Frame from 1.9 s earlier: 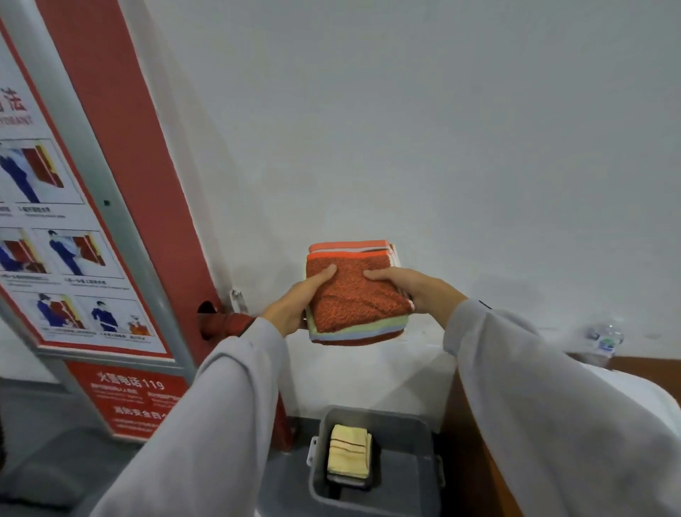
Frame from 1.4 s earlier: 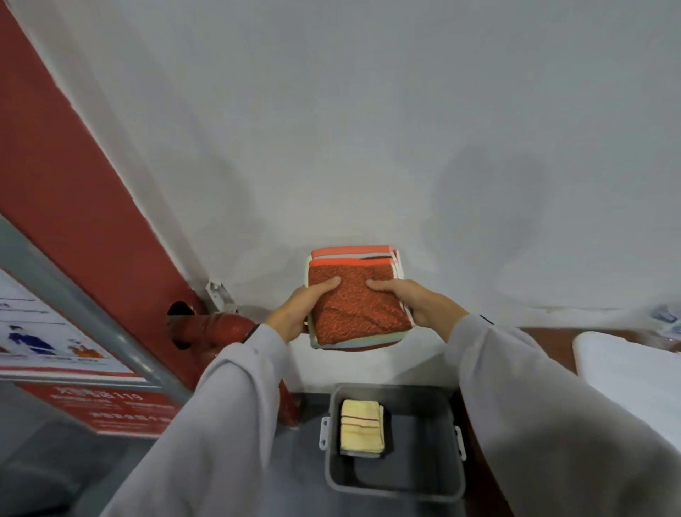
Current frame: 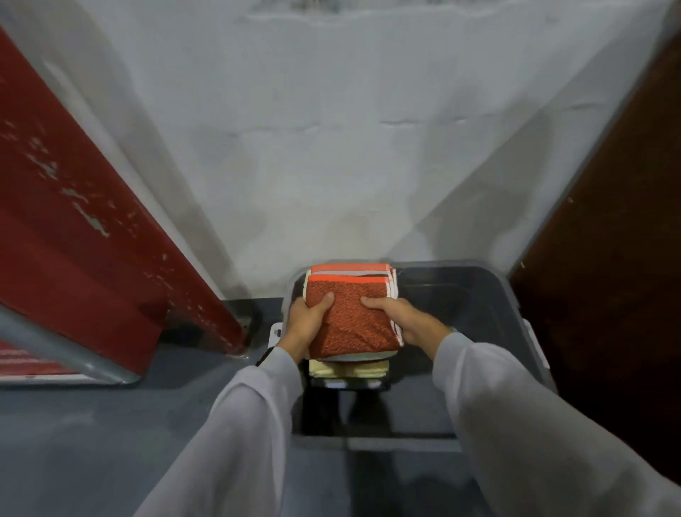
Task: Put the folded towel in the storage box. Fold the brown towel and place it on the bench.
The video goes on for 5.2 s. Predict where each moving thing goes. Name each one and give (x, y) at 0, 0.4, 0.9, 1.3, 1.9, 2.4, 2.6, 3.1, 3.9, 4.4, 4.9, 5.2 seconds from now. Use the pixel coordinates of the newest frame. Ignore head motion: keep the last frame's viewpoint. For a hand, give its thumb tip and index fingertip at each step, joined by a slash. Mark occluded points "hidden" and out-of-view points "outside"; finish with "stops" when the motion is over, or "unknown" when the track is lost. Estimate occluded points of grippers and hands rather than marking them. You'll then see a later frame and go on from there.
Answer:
stack of folded towels with rust-orange top: (352, 311) (356, 332) (343, 318) (358, 327) (361, 324) (361, 324) (361, 324) (361, 324) hidden hidden hidden hidden
left hand: (333, 299)/(329, 302) (335, 330)/(321, 305) (334, 318)/(306, 310) (342, 321)/(331, 293) (344, 320)/(339, 297) (344, 317)/(344, 297) (356, 301)/(358, 281) outside unknown
right hand: (358, 304)/(362, 304) (366, 321)/(389, 322) (350, 320)/(362, 303) (361, 323)/(386, 290) (351, 322)/(357, 297) (351, 322)/(353, 297) (364, 319)/(362, 288) outside unknown

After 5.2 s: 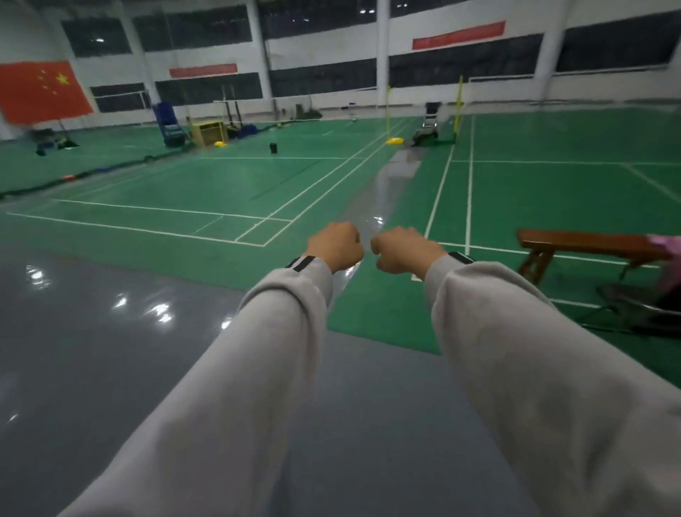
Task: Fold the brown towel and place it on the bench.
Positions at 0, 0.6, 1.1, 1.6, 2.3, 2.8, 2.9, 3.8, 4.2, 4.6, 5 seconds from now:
left hand: (352, 247)/(349, 255) (500, 188)/(496, 194) (578, 161)/(576, 163) (591, 146)/(592, 147) (636, 139)/(642, 137) (666, 133)/(665, 134) (673, 132)/(673, 133) outside (677, 177)/(674, 179) (665, 199)/(663, 199) (674, 203)/(669, 205)
right hand: (385, 259)/(379, 253) (513, 198)/(508, 194) (593, 167)/(595, 167) (602, 153)/(600, 150) (644, 141)/(644, 137) (673, 137)/(673, 137) (679, 134)/(678, 134) outside outside/(680, 179) (676, 202)/(673, 201) (678, 207)/(672, 205)

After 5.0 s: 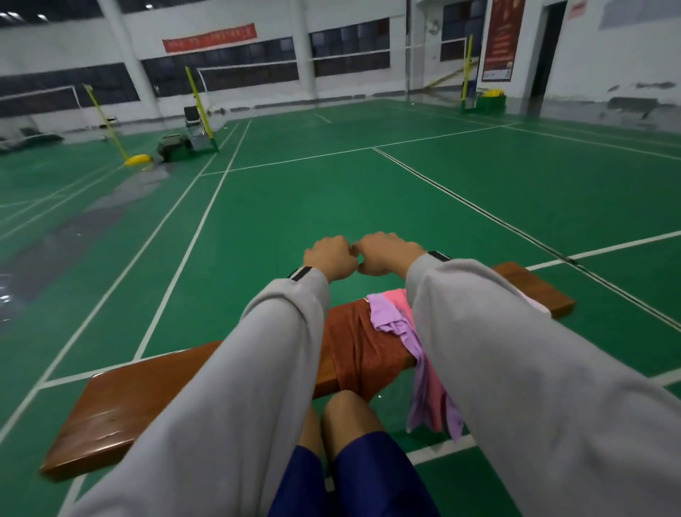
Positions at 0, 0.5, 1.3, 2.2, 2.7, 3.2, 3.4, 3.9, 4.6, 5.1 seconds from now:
brown towel with white edging: (362, 348) (362, 348) (354, 355) (331, 308) (300, 303) (292, 272) (291, 300) (284, 258) (292, 283) (305, 261)
left hand: (351, 256)/(345, 263) (342, 285)/(337, 287) (343, 330)/(333, 338) (325, 247)/(319, 233) (289, 230)/(288, 219) (246, 221)/(251, 221) (243, 231)/(239, 227) (215, 220)/(216, 214) (227, 213)/(228, 212) (225, 228)/(233, 223)
right hand: (365, 263)/(355, 256) (358, 288)/(354, 279) (349, 338)/(351, 329) (321, 267)/(313, 290) (302, 244)/(293, 255) (309, 200)/(312, 209) (308, 233)/(311, 231) (326, 196)/(332, 196) (348, 216)/(343, 206) (366, 209)/(364, 211)

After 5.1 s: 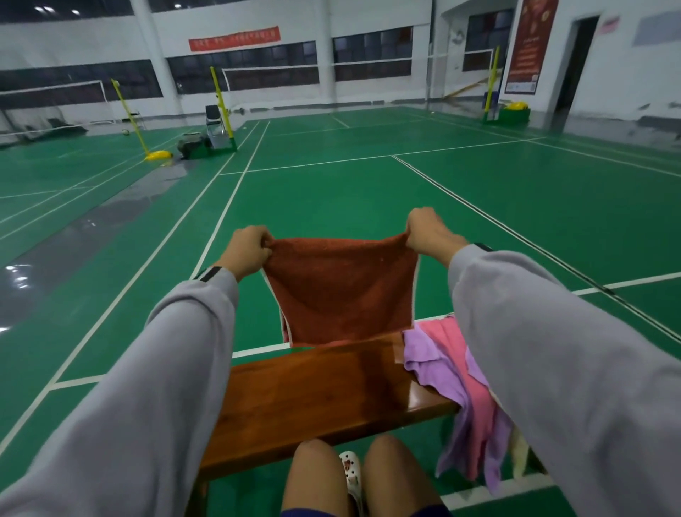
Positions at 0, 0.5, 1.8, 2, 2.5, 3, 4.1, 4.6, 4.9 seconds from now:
brown towel with white edging: (343, 290) (337, 308) (317, 291) (322, 326) (345, 430) (341, 395) (339, 391) (377, 386) (382, 379)
left hand: (263, 253)/(270, 247) (248, 251)/(253, 252) (231, 262)/(238, 254) (238, 305)/(246, 302) (262, 410)/(265, 410) (268, 367)/(265, 370) (315, 382)/(317, 383) (392, 381)/(384, 386) (410, 393)/(403, 394)
right hand: (418, 240)/(417, 243) (413, 239)/(404, 235) (396, 248)/(390, 241) (403, 280)/(396, 274) (432, 394)/(427, 387) (410, 348)/(409, 344) (295, 358)/(298, 378) (388, 367)/(388, 367) (403, 375)/(404, 373)

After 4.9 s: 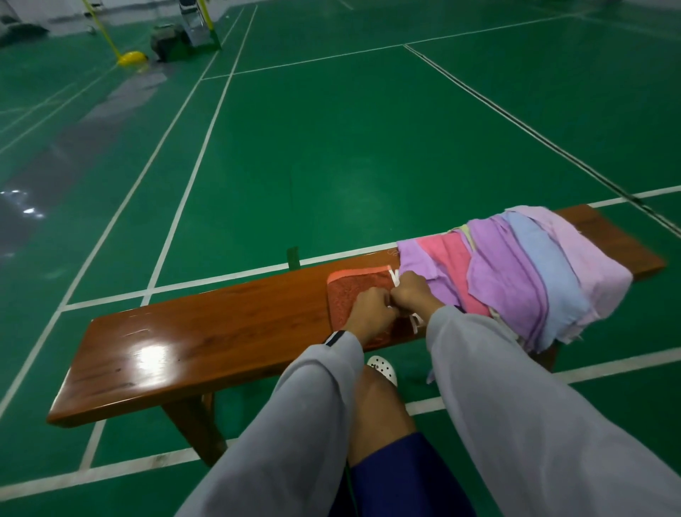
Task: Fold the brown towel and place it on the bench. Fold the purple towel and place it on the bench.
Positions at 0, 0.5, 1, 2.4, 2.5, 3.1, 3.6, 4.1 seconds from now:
brown towel with white edging: (367, 302) (362, 313) (320, 296) (318, 281) stops
purple towel: (426, 272) (426, 272) (426, 272) (426, 272) (426, 272) (441, 284) (437, 279) (410, 281)
left hand: (400, 314)/(391, 316) (354, 296)/(333, 311) (303, 280)/(281, 282) (362, 267)/(359, 268) (386, 270)/(389, 270) (446, 265)/(447, 271) (443, 165)/(447, 181) (435, 160)/(400, 150)
right hand: (395, 296)/(396, 293) (363, 299)/(375, 300) (347, 288)/(357, 283) (380, 271)/(371, 266) (402, 274)/(399, 266) (447, 282)/(446, 272) (451, 214)/(433, 238) (417, 180)/(395, 205)

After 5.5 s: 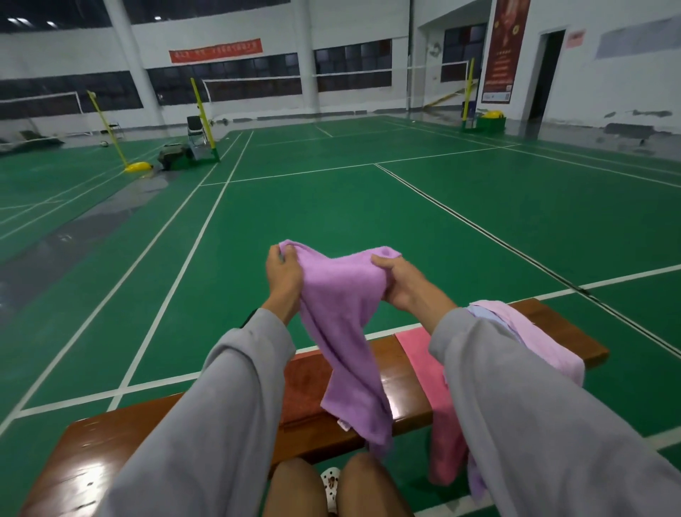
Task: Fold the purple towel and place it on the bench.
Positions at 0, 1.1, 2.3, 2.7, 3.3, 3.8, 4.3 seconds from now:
purple towel: (345, 325) (324, 351) (310, 306) (300, 307) (298, 313) (298, 295) (293, 302)
left hand: (288, 249)/(294, 252) (277, 271)/(279, 268) (228, 253)/(211, 231) (212, 248)/(214, 230) (216, 251)/(216, 258) (204, 238)/(202, 249) (216, 239)/(205, 250)
right hand: (368, 263)/(371, 253) (365, 255)/(363, 259) (384, 247)/(377, 234) (374, 220)/(368, 221) (368, 239)/(362, 240) (378, 220)/(369, 225) (374, 221)/(375, 236)

